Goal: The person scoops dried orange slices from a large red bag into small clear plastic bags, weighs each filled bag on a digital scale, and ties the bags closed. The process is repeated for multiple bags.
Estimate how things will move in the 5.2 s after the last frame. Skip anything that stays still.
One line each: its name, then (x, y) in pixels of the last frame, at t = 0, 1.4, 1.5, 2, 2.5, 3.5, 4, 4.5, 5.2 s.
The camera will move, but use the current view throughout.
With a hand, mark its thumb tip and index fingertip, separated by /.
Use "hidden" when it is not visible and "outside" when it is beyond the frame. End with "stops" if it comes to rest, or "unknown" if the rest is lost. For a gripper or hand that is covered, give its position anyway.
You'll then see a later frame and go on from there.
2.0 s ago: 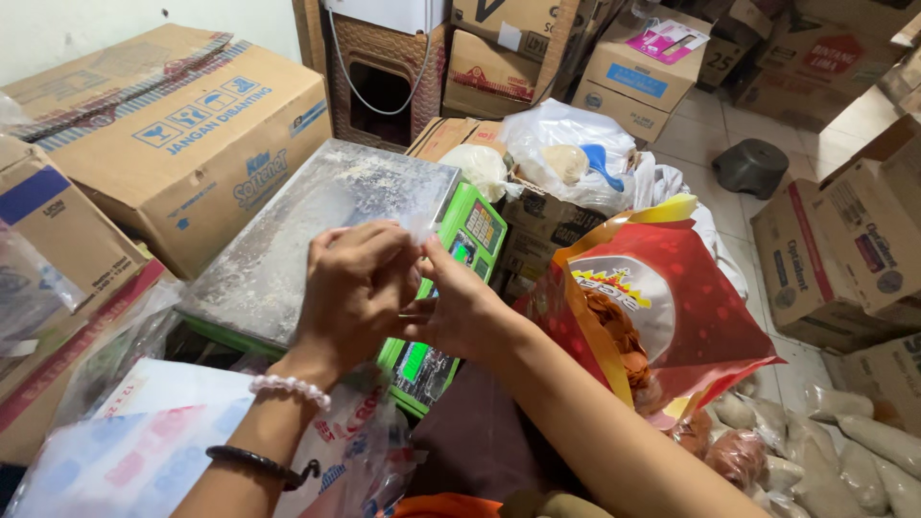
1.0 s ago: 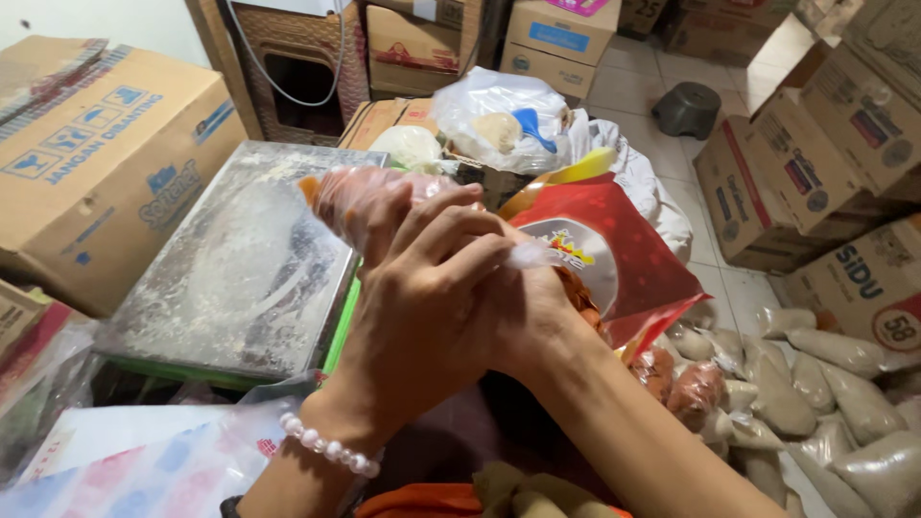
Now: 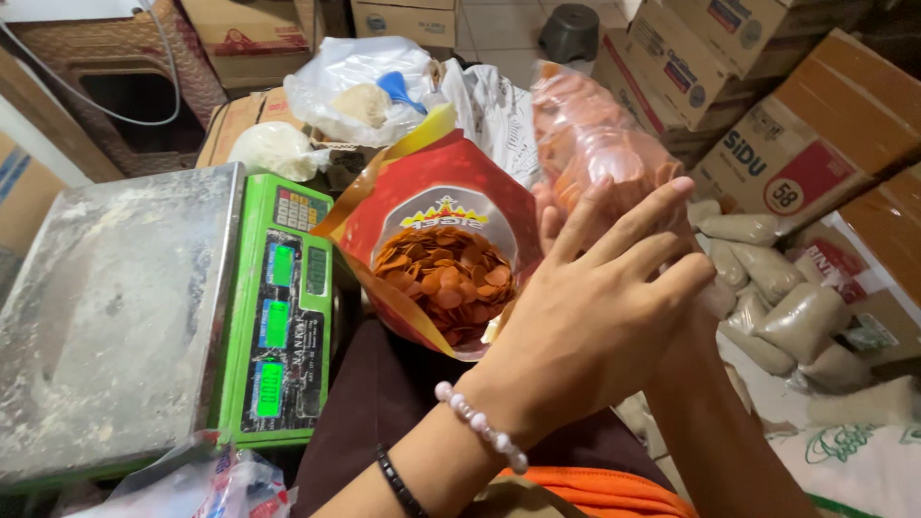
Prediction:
filled clear bag of orange slices: (602, 151) hidden hidden (539, 315) (539, 315) hidden hidden hidden hidden
small clear plastic bag: hidden hidden hidden hidden hidden hidden outside (22, 482) (108, 334)
left hand: (666, 308)/(694, 270) (625, 321)/(643, 299) (599, 319)/(608, 301) (406, 332)/(417, 308) (211, 407)/(226, 379) (69, 513)/(83, 494) outside/(53, 465) outside/(91, 473) (34, 448)/(90, 416)
right hand: (679, 230)/(629, 189) (636, 186)/(574, 149) (612, 188)/(546, 154) (440, 256)/(377, 253) (246, 392)/(222, 393) outside outside outside/(15, 328) (84, 235)/(117, 192)

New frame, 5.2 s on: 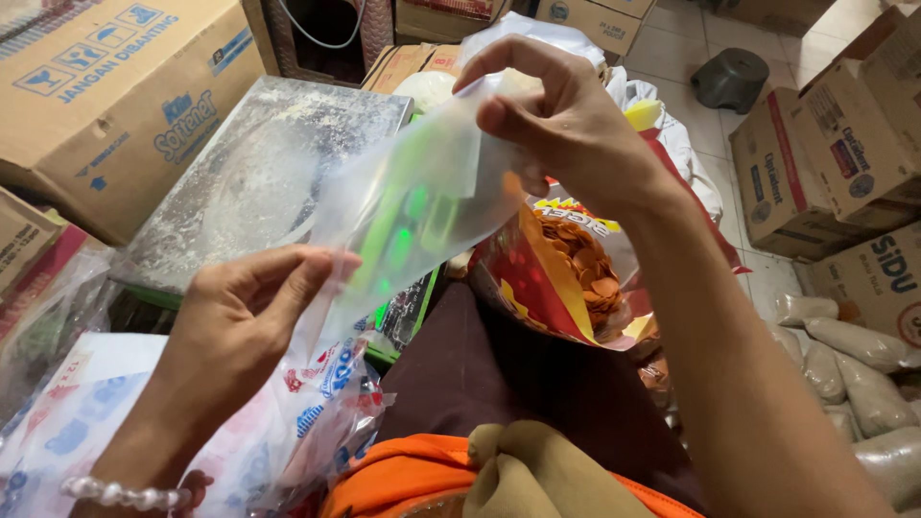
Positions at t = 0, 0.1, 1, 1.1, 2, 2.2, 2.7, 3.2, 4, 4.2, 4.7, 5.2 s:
small clear plastic bag: (417, 201) (430, 198) (471, 245) (466, 226) (466, 204) (466, 212) (445, 201) (279, 186) (436, 192) (467, 230) (470, 235) (452, 204)
left hand: (326, 266)/(353, 260) (326, 251)/(356, 243) (384, 298)/(395, 299) (365, 281)/(383, 274) (291, 200)/(326, 213) (295, 196)/(314, 217) (290, 214)/(335, 215) (168, 167)/(181, 160) (476, 187)/(461, 197) (487, 198)/(465, 200) (442, 237)/(426, 217) (417, 178)/(416, 168)
right hand: (492, 119)/(468, 93) (510, 139)/(473, 96) (601, 150)/(586, 121) (602, 167)/(585, 123) (669, 99)/(617, 113) (652, 148)/(605, 111) (615, 119)/(597, 133) (581, 126)/(570, 149) (473, 225)/(480, 197) (480, 230)/(488, 215) (506, 215)/(535, 211) (505, 230)/(504, 213)

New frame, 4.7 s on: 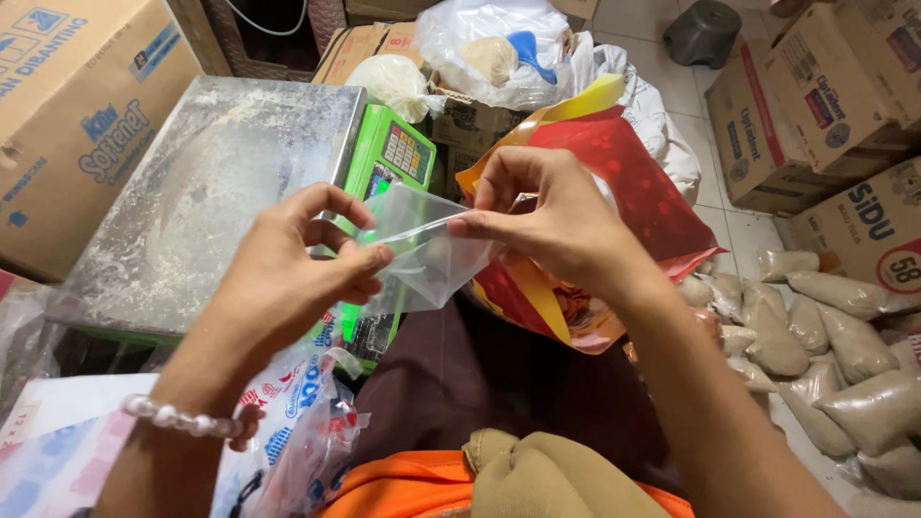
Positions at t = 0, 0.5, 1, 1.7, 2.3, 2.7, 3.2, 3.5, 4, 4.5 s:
small clear plastic bag: (417, 248) (393, 214) (390, 221) (428, 227) (411, 220) (401, 258) (416, 267) (408, 249) (415, 248) (430, 255)
left hand: (385, 252)/(368, 230) (352, 188)/(354, 174) (354, 180)/(401, 188) (334, 184)/(360, 189) (341, 181)/(380, 171) (347, 212)/(370, 211) (351, 250)/(386, 244) (352, 219)/(384, 214) (330, 207)/(416, 228) (393, 265)/(406, 240)
right hand: (452, 223)/(486, 214) (453, 239)/(451, 221) (449, 180)/(427, 196) (480, 183)/(460, 190) (483, 171)/(444, 179) (476, 211)/(438, 225) (487, 219)/(447, 223) (471, 212)/(462, 228) (447, 216)/(445, 208) (463, 206)/(460, 220)

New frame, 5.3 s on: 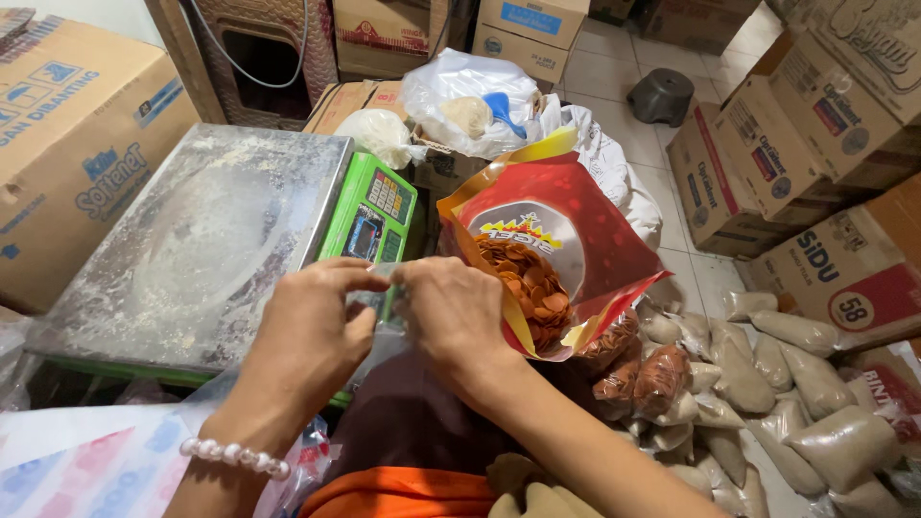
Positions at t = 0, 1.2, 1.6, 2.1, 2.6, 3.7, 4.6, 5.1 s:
small clear plastic bag: (384, 302) (470, 294) (796, 151) (551, 281) (520, 280) (524, 278) stops
large red snack bag: (547, 248) (569, 246) (561, 355) (546, 256) (536, 263) (542, 269) (546, 270) (538, 270)
left hand: (364, 308)/(382, 278) (435, 235)/(466, 219) (713, 108)/(719, 71) (514, 268)/(512, 269) (485, 276)/(483, 266) (490, 278)/(488, 267) (491, 268)/(493, 266) (498, 269)/(493, 266)
right hand: (407, 300)/(396, 283) (452, 293)/(436, 270) (464, 287)/(449, 265) (464, 284)/(449, 260) (461, 299)/(450, 265) (475, 279)/(469, 265) (486, 272)/(480, 262) (515, 281)/(524, 283)

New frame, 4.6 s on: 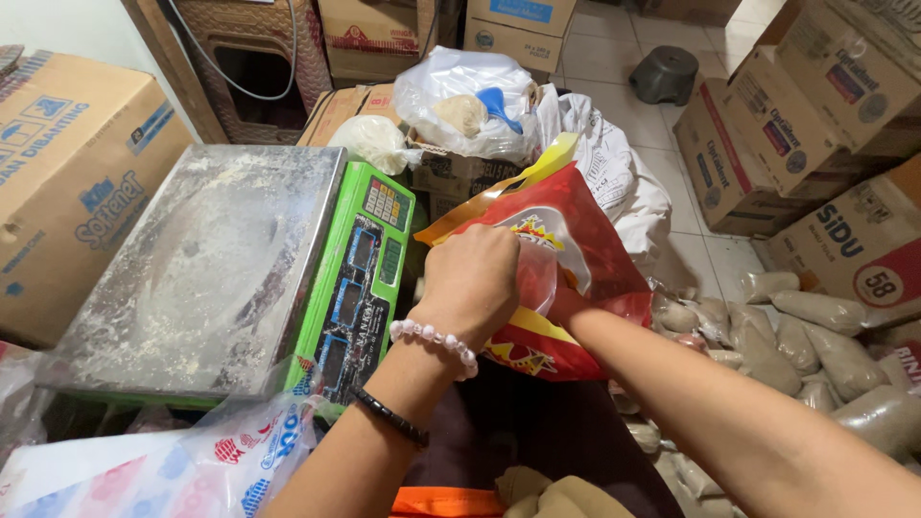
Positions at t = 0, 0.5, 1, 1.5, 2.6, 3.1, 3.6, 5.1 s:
small clear plastic bag: (534, 276) (533, 273) (536, 270) (539, 268) (540, 271) (538, 273) (540, 269) (544, 255)
large red snack bag: (554, 266) (547, 266) (548, 264) (548, 264) (548, 264) (548, 264) (548, 264) (539, 278)
handful of dried orange slices: hidden hidden (581, 187) (557, 247) (546, 257) (539, 260) hidden hidden
left hand: (496, 271)/(497, 267) (502, 271)/(498, 268) (511, 255)/(509, 246) (532, 258)/(517, 240) (517, 259)/(514, 247) (518, 263)/(512, 253) (519, 279)/(509, 262) (521, 263)/(513, 252)
right hand: (494, 271)/(487, 262) (523, 279)/(532, 279) (581, 199)/(580, 186) (547, 244)/(545, 243) (546, 248)/(532, 236) (541, 242)/(527, 230) (551, 273)/(554, 256) (505, 297)/(505, 286)

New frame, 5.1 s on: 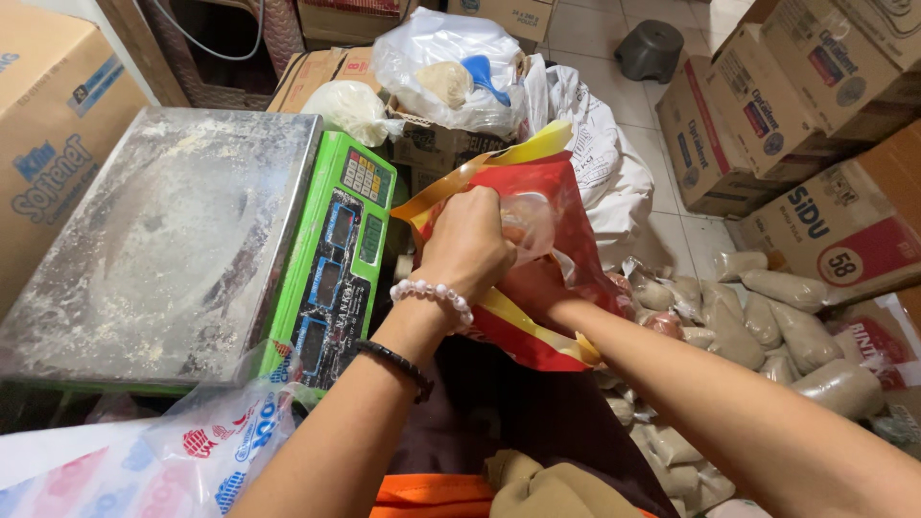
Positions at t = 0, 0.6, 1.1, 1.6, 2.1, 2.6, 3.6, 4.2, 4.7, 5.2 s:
small clear plastic bag: (524, 227) (521, 226) (516, 216) (510, 227) (511, 241) (514, 235) (520, 220) (527, 214) (530, 220) (536, 219)
handful of dried orange slices: hidden hidden (553, 223) (540, 183) (520, 212) (518, 218) hidden hidden hidden hidden
left hand: (500, 235)/(492, 224) (497, 240)/(490, 229) (496, 231)/(487, 210) (512, 226)/(503, 188) (516, 252)/(497, 209) (521, 255)/(493, 201) (501, 227)/(497, 215) (500, 224)/(490, 230) (503, 225)/(496, 210) (513, 231)/(506, 217)
right hand: (483, 272)/(483, 261) (487, 284)/(493, 279) (563, 240)/(557, 219) (524, 199)/(519, 166) (526, 228)/(522, 196) (517, 231)/(526, 183) (548, 213)/(530, 199) (574, 293)/(556, 252) (509, 297)/(500, 283) (502, 312)/(500, 296)

